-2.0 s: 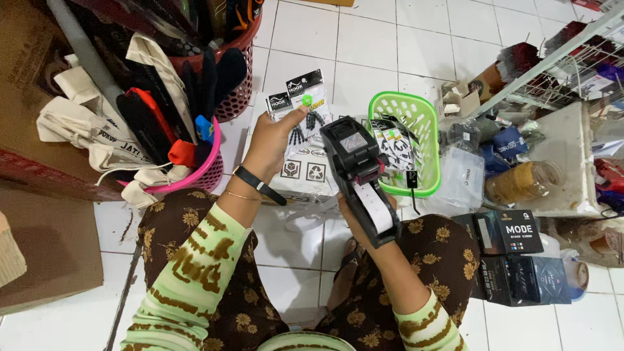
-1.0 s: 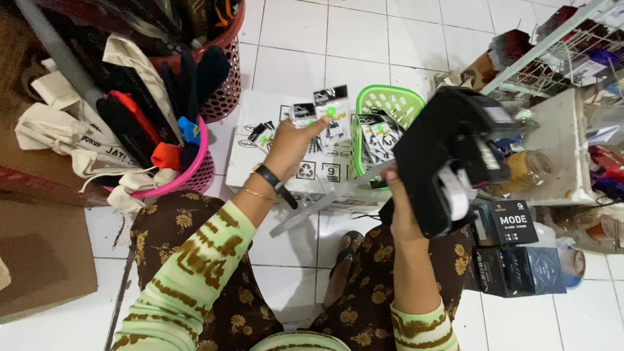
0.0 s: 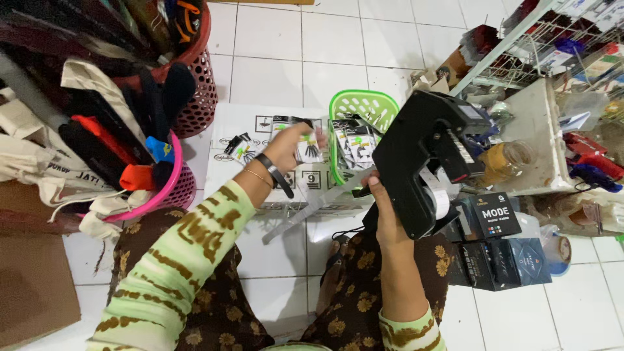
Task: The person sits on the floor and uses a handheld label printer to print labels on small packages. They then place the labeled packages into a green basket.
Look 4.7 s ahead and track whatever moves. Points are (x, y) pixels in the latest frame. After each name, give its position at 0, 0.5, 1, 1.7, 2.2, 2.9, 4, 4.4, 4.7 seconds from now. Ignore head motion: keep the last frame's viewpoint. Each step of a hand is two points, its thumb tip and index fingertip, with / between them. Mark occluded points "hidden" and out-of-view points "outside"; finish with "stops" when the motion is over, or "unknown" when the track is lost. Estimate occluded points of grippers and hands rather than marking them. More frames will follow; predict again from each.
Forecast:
black handheld label gun: (426, 159) (354, 174) (326, 176) (433, 164) (426, 160) (338, 180) (438, 163) (442, 165) (422, 164)
bunch of small fishing tackle packets: (304, 139) (278, 117) (275, 113) (333, 130) (346, 124) (278, 113) (329, 127) (360, 133) (315, 137)
left hand: (313, 131)/(321, 130) (288, 113)/(279, 105) (291, 115)/(281, 109) (335, 127)/(325, 123) (348, 117)/(341, 116) (297, 106)/(284, 101) (326, 124)/(314, 117) (375, 123)/(341, 125) (319, 128)/(325, 120)
right hand: (372, 174)/(367, 179) (320, 193)/(330, 184) (311, 203)/(322, 203) (376, 177)/(370, 186) (377, 178)/(370, 183) (315, 201)/(327, 189) (381, 174)/(375, 182) (388, 175)/(380, 183) (371, 182)/(370, 187)

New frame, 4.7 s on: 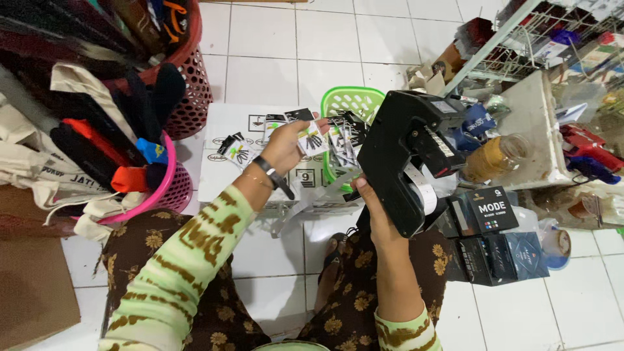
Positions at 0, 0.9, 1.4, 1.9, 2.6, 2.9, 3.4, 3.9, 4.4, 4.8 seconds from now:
black handheld label gun: (409, 158) (331, 173) (428, 162) (425, 160) (336, 179) (337, 171) (423, 165) (427, 160) (386, 161) (357, 166)
bunch of small fishing tackle packets: (307, 134) (277, 107) (324, 120) (350, 113) (277, 106) (282, 107) (325, 114) (359, 125) (338, 135) hidden
left hand: (311, 125)/(318, 116) (297, 104)/(292, 106) (335, 115)/(323, 114) (362, 101)/(337, 103) (284, 81)/(319, 80) (300, 88)/(329, 88) (327, 97)/(333, 95) (368, 130)/(346, 108) (259, 130)/(240, 118) (246, 154)/(206, 136)
right hand: (359, 177)/(358, 182) (321, 194)/(329, 186) (372, 175)/(372, 174) (369, 173)/(374, 172) (312, 195)/(321, 202) (319, 195)/(323, 187) (367, 175)/(360, 182) (375, 174)/(373, 178) (343, 185)/(349, 178) (324, 189)/(327, 176)

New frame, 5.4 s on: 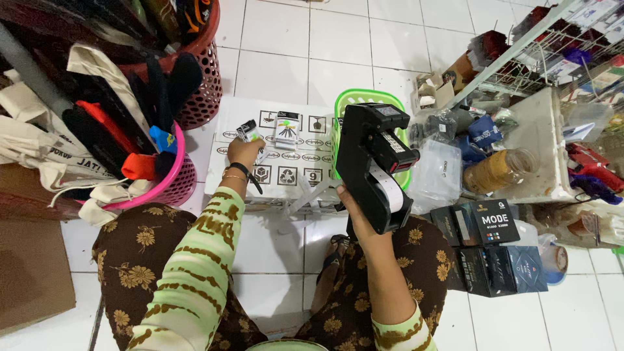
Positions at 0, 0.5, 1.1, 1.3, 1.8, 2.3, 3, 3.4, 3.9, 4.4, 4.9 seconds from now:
black handheld label gun: (375, 164) (373, 163) (358, 177) (345, 175) (347, 170) (440, 167) (439, 163) (374, 168) (346, 171) (429, 168) (440, 167)
bunch of small fishing tackle packets: (250, 135) (266, 113) (281, 101) (284, 103) (292, 106) (316, 116) (324, 112) (299, 86) (316, 89) (327, 103) (366, 112)
left hand: (265, 148)/(253, 142) (278, 102)/(284, 107) (293, 107)/(282, 91) (298, 105)/(289, 92) (305, 110)/(298, 99) (324, 121)/(312, 112) (332, 105)/(323, 107) (322, 86)/(310, 74) (327, 102)/(315, 91) (342, 100)/(329, 96) (380, 108)/(356, 115)
right hand: (340, 188)/(345, 176) (338, 188)/(344, 177) (327, 198)/(338, 193) (322, 190)/(336, 192) (318, 195)/(327, 189) (384, 175)/(377, 180) (387, 174)/(383, 179) (337, 181)/(351, 175) (326, 200)/(338, 192) (372, 178)/(369, 182) (388, 173)/(378, 183)

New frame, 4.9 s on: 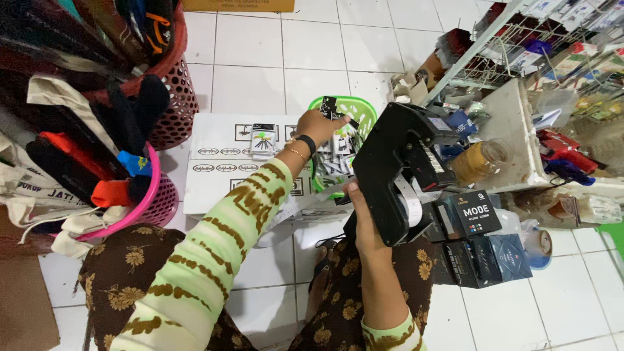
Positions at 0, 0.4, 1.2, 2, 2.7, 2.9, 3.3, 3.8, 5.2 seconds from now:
black handheld label gun: (402, 169) (387, 169) (315, 181) (402, 168) (358, 172) (329, 179) (320, 182) (357, 173) (318, 188)
bunch of small fishing tackle packets: (333, 119) (289, 128) (272, 100) (331, 121) (273, 110) (266, 101) (266, 104) (288, 107) (264, 115)
left hand: (346, 114)/(325, 122) (296, 122)/(298, 121) (287, 108)/(275, 99) (344, 122)/(327, 119) (283, 104)/(291, 99) (280, 104)/(274, 102) (285, 100)/(272, 102) (307, 103)/(293, 103) (259, 102)/(280, 102)
right hand: (352, 179)/(344, 190) (338, 183)/(341, 185) (292, 206)/(303, 200) (351, 183)/(347, 192) (320, 186)/(327, 188) (311, 208)/(318, 191) (295, 210)/(306, 201) (321, 191)/(325, 183) (292, 208)/(307, 199)

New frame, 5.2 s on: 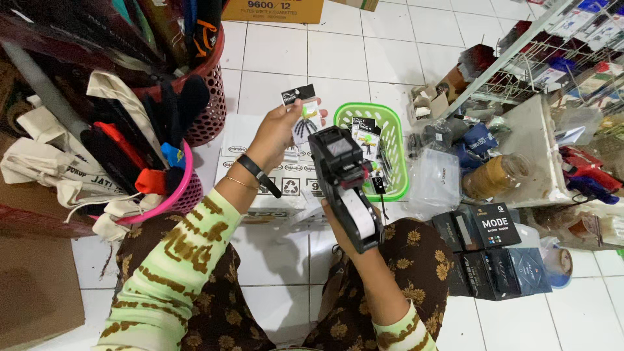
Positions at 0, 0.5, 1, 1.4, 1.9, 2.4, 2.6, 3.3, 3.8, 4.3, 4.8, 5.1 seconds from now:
black handheld label gun: (344, 185) (379, 168) (505, 151) (523, 146) (452, 146) (328, 153) (302, 159) (284, 169) (262, 150) stops
bunch of small fishing tackle packets: (303, 113) (317, 114) (357, 133) (365, 141) stops
thick stack of fishing tackle packets: (299, 139) (299, 139) (299, 139) (299, 139) (299, 139) (288, 136) (270, 130) (236, 152) (240, 155) (265, 171) (274, 169) (285, 168)
left hand: (300, 100)/(317, 102) (315, 101)/(333, 103) (360, 123)/(351, 128) (375, 133)/(364, 110) (282, 147)/(258, 141) (300, 153)/(277, 145) (283, 148)/(263, 144) (264, 143)/(264, 142) (238, 131)/(275, 132) (291, 173)/(289, 150) (299, 185)/(291, 148) (305, 198)/(297, 155)
right hand: (320, 202)/(333, 196) (338, 184)/(348, 177) (399, 172)/(387, 178) (398, 176)/(386, 182) (357, 187)/(357, 190) (312, 206)/(316, 211) (298, 201)/(313, 197) (299, 187)/(319, 176) (294, 157)/(294, 147) (285, 196)/(299, 154) (304, 183)/(308, 149) (310, 183)/(316, 150)

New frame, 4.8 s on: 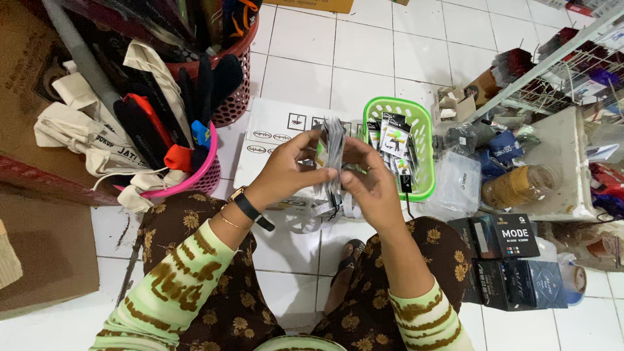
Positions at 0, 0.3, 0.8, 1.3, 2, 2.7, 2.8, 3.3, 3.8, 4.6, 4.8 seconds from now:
thick stack of fishing tackle packets: (331, 156) (340, 156) (343, 157) (343, 163) (344, 172) (337, 159) (324, 160) (319, 163) (328, 170) (323, 173) (320, 174)
left hand: (336, 176)/(328, 138) (340, 189)/(334, 146) (342, 188)/(333, 143) (355, 192)/(332, 144) (348, 197)/(339, 152) (329, 161)/(336, 148) (315, 145)/(334, 138) (302, 140)/(340, 149) (317, 145)/(344, 156) (321, 164)/(324, 161) (321, 162)/(323, 160)
right hand: (342, 174)/(346, 140) (346, 175)/(353, 142) (355, 169)/(352, 151) (350, 175)/(347, 165) (352, 178)/(351, 177) (351, 163)/(345, 171) (346, 166)/(342, 162) (328, 180)/(335, 154) (323, 191)/(340, 180) (328, 178)/(342, 181) (327, 177)/(339, 180)

